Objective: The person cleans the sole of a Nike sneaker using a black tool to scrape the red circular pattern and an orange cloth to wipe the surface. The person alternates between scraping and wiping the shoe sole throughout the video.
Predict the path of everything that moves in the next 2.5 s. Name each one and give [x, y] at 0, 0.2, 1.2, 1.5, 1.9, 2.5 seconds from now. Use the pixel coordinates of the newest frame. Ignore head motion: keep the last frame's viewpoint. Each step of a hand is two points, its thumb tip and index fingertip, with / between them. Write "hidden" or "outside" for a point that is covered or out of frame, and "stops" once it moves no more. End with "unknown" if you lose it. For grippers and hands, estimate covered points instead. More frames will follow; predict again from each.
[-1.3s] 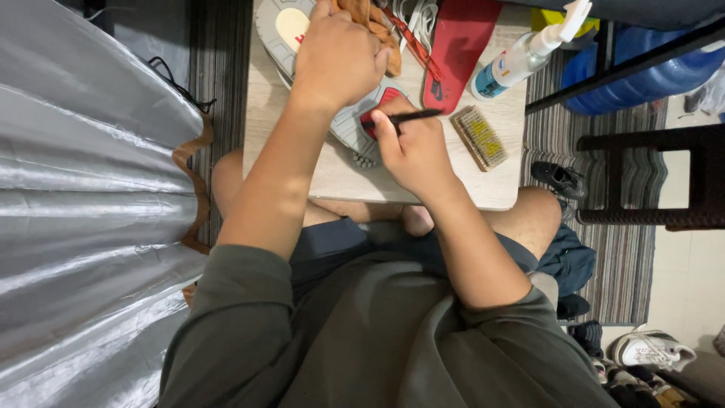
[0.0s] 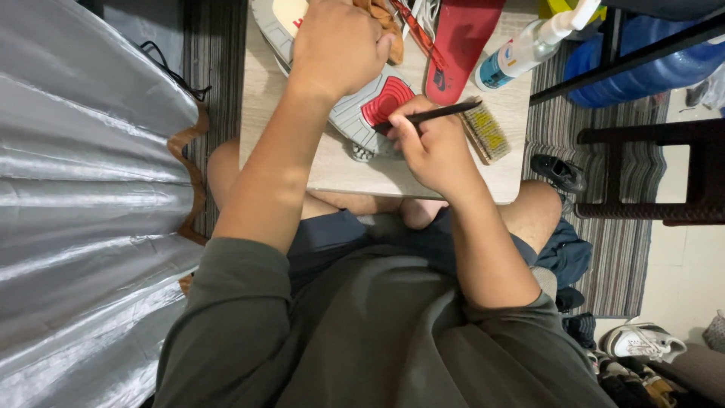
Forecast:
thin black scraping tool: [431, 114] [419, 114] [413, 126] [388, 122] [361, 134] [363, 120]
right hand: [396, 115]/[392, 124] [388, 114]/[384, 118] [382, 120]/[381, 125] [367, 114]/[365, 118] [356, 115]/[366, 126] [357, 112]/[367, 121]

